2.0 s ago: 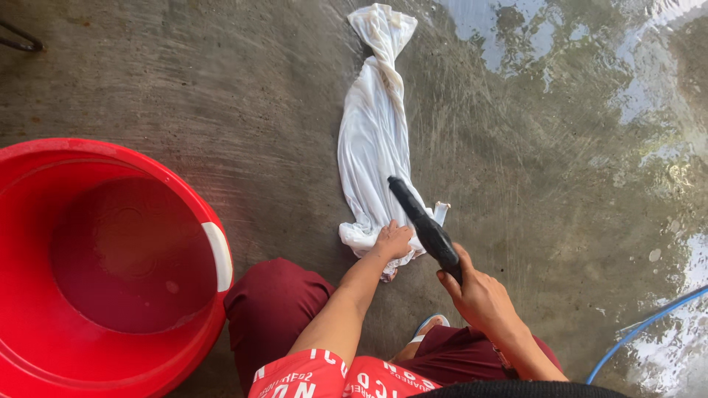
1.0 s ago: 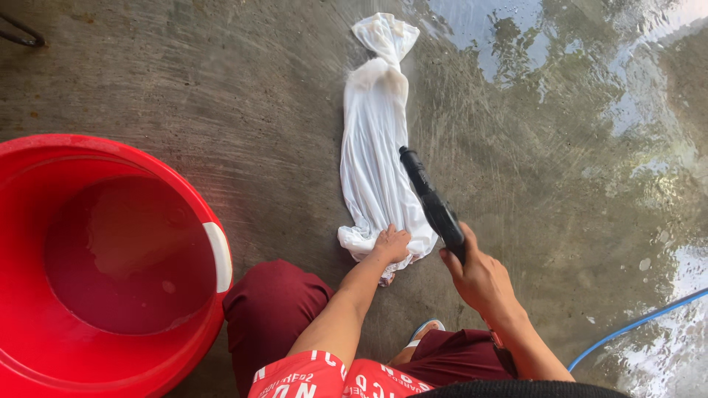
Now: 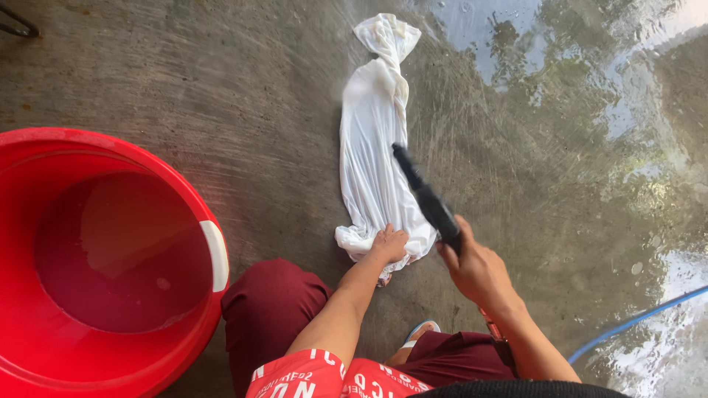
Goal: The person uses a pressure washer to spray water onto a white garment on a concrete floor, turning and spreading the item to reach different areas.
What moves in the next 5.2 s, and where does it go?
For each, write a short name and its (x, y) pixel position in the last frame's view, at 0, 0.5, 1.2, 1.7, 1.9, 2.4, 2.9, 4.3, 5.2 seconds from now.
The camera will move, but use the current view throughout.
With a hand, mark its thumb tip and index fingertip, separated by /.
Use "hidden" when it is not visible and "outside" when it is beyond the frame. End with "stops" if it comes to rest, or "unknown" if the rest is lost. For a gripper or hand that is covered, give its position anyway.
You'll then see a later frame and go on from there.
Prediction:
white garment with lace panel: (375, 153) (378, 152) (381, 158) (383, 157) (380, 163) (382, 161) (383, 165) (386, 162) (383, 159)
black pressure washer spray gun: (434, 206) (460, 205) (454, 206) (429, 227) (431, 217) (422, 232) (449, 230) (411, 260) (424, 222)
left hand: (407, 250)/(403, 243) (401, 249)/(412, 244) (393, 229)/(399, 214) (408, 247)/(418, 235) (408, 260)/(419, 248) (403, 264)/(416, 244) (399, 260)/(413, 245) (412, 264)/(411, 251) (403, 260)/(414, 247)
right hand: (442, 248)/(453, 222) (460, 243)/(477, 224) (456, 243)/(472, 221) (438, 264)/(450, 242) (437, 260)/(450, 236) (433, 274)/(441, 247) (453, 269)/(463, 241) (424, 296)/(431, 271) (430, 266)/(444, 239)

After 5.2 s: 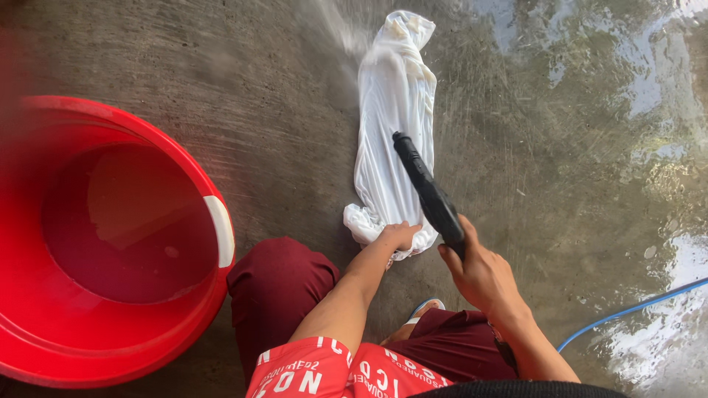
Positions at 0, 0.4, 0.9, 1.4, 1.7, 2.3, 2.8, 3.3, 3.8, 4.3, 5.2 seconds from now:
white garment with lace panel: (393, 135) (394, 136) (396, 141) (394, 163) (393, 161) (394, 162) (400, 164) (398, 173) (381, 186) (482, 138) (469, 127)
black pressure washer spray gun: (437, 203) (446, 219) (461, 216) (471, 206) (478, 198) (558, 196) (497, 205) stops
left hand: (411, 240)/(422, 226) (412, 244)/(422, 225) (414, 249)/(422, 226) (412, 253)/(423, 243) (410, 225)/(415, 221) (376, 173)/(360, 159) (381, 170)/(377, 173) (431, 111)/(430, 110) (359, 157)/(355, 143) (409, 90)/outside outside
right hand: (441, 249)/(457, 221) (450, 261)/(467, 238) (464, 251)/(480, 231) (469, 239)/(481, 218) (474, 230)/(484, 208) (543, 219)/(561, 200) (462, 212)/(496, 203) (398, 174)/(397, 171) (410, 194)/(402, 195) (591, 137)/(594, 114) (611, 110)/(620, 129)

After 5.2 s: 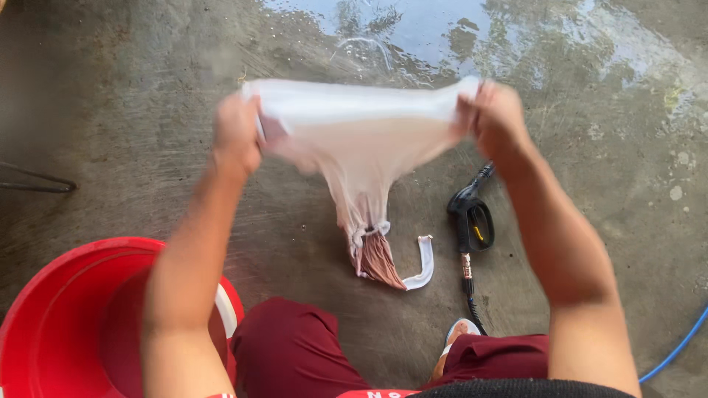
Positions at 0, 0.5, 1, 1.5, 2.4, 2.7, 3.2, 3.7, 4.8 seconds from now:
white garment with lace panel: (361, 149) outside (351, 205) (352, 206) (342, 194) (345, 183) (354, 173) (353, 179) (354, 188)
black pressure washer spray gun: (470, 212) (470, 212) (470, 212) (470, 212) (470, 212) (470, 212) (470, 212) (471, 207) (492, 201)
left hand: (259, 97)/(258, 100) outside (305, 280)/(302, 278) (305, 153)/(297, 144) (285, 190)/(291, 180) (277, 128)/(276, 121) (337, 207)/(337, 186) (350, 286)/(370, 262) (384, 256)/(386, 238)
right hand: (452, 93)/(466, 103) outside (408, 268)/(412, 266) (401, 180)/(402, 175) (445, 209)/(458, 207) (473, 164)/(477, 150) (367, 218)/(372, 197) (452, 232)/(483, 216) (505, 245)/(522, 207)

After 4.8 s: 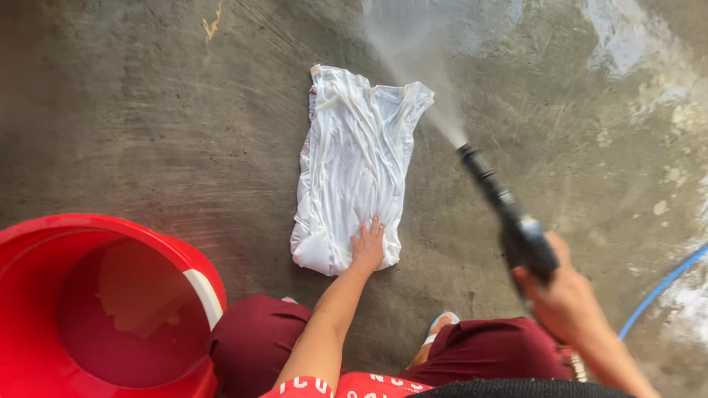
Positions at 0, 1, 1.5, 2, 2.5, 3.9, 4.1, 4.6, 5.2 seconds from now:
white garment with lace panel: (354, 171) (361, 180) (361, 187) (360, 185) (361, 185) (356, 181) stops
black pressure washer spray gun: (520, 229) (451, 215) (428, 209) (413, 220) (405, 232) (390, 254) (388, 260) (397, 242) (433, 224)
left hand: (378, 245)/(382, 227) (386, 254)/(396, 246) (391, 257)/(398, 251) (394, 256)/(398, 250) (394, 253)/(398, 249) (385, 257)/(377, 239) (385, 258)/(376, 240) (377, 253)/(378, 241) (395, 249)/(397, 250)
right hand: (523, 274)/(544, 235) (453, 243)/(468, 223) (432, 233)/(447, 214) (422, 253)/(437, 230) (419, 263)/(429, 239) (408, 293)/(417, 259) (408, 293)/(414, 263) (410, 271)/(421, 245) (435, 251)/(452, 234)

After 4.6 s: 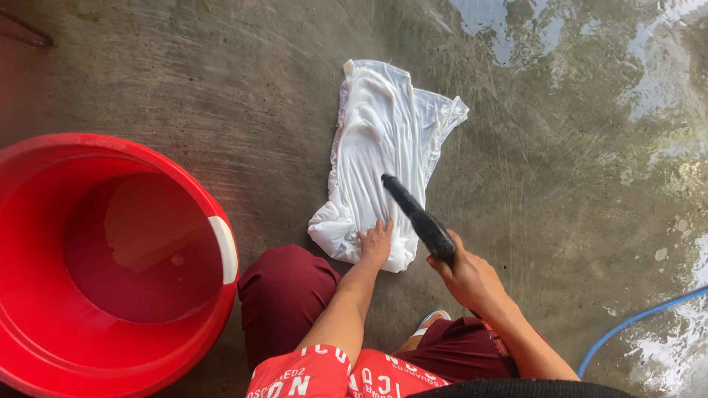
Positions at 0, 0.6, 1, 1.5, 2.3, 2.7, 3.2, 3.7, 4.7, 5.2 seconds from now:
black pressure washer spray gun: (428, 228) (467, 218) (483, 222) (494, 216) (475, 229) (477, 215) (481, 183) (465, 195) (457, 188) (445, 176)
left hand: (386, 237)/(389, 226) (405, 237)/(406, 239) (408, 237)/(416, 232) (407, 236)/(410, 238) (405, 237)/(418, 235) (403, 240)/(416, 239) (396, 257)/(413, 252) stops
right hand: (431, 258)/(444, 236) (460, 244)/(477, 231) (477, 242)/(495, 236) (490, 235)/(507, 233) (470, 261)/(490, 246) (471, 239)/(490, 227) (475, 203)/(495, 195) (462, 219)/(479, 207) (453, 215)/(470, 202) (441, 201)/(458, 187)

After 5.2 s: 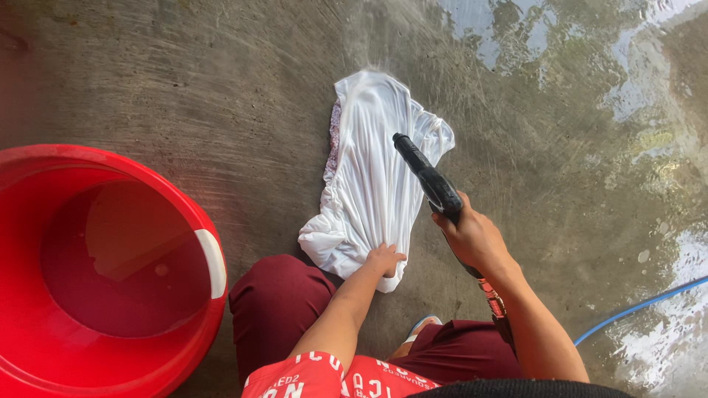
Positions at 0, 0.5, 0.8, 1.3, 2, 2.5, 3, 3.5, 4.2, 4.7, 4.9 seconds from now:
black pressure washer spray gun: (438, 188) (424, 187) (416, 185) (421, 181) (419, 188) (468, 192) (462, 194) (442, 215) (434, 226) (418, 213) (420, 211)
left hand: (390, 267)/(406, 258) (392, 268)/(407, 258) (393, 268)/(408, 258) (404, 265)/(409, 253) (401, 251)/(399, 249) (398, 236)/(397, 238) (394, 240)/(395, 239) (376, 208)/(375, 198) (376, 197)/(384, 185) (379, 213)/(384, 192) (379, 213)/(384, 191)
right hand: (434, 214)/(451, 199) (423, 215)/(439, 196) (419, 211)/(434, 192) (421, 214)/(437, 194) (419, 217)/(434, 198) (461, 215)/(479, 212) (459, 217)/(474, 212) (441, 241)/(458, 223) (436, 260)/(449, 235) (418, 247)/(436, 223) (418, 245)/(437, 223)

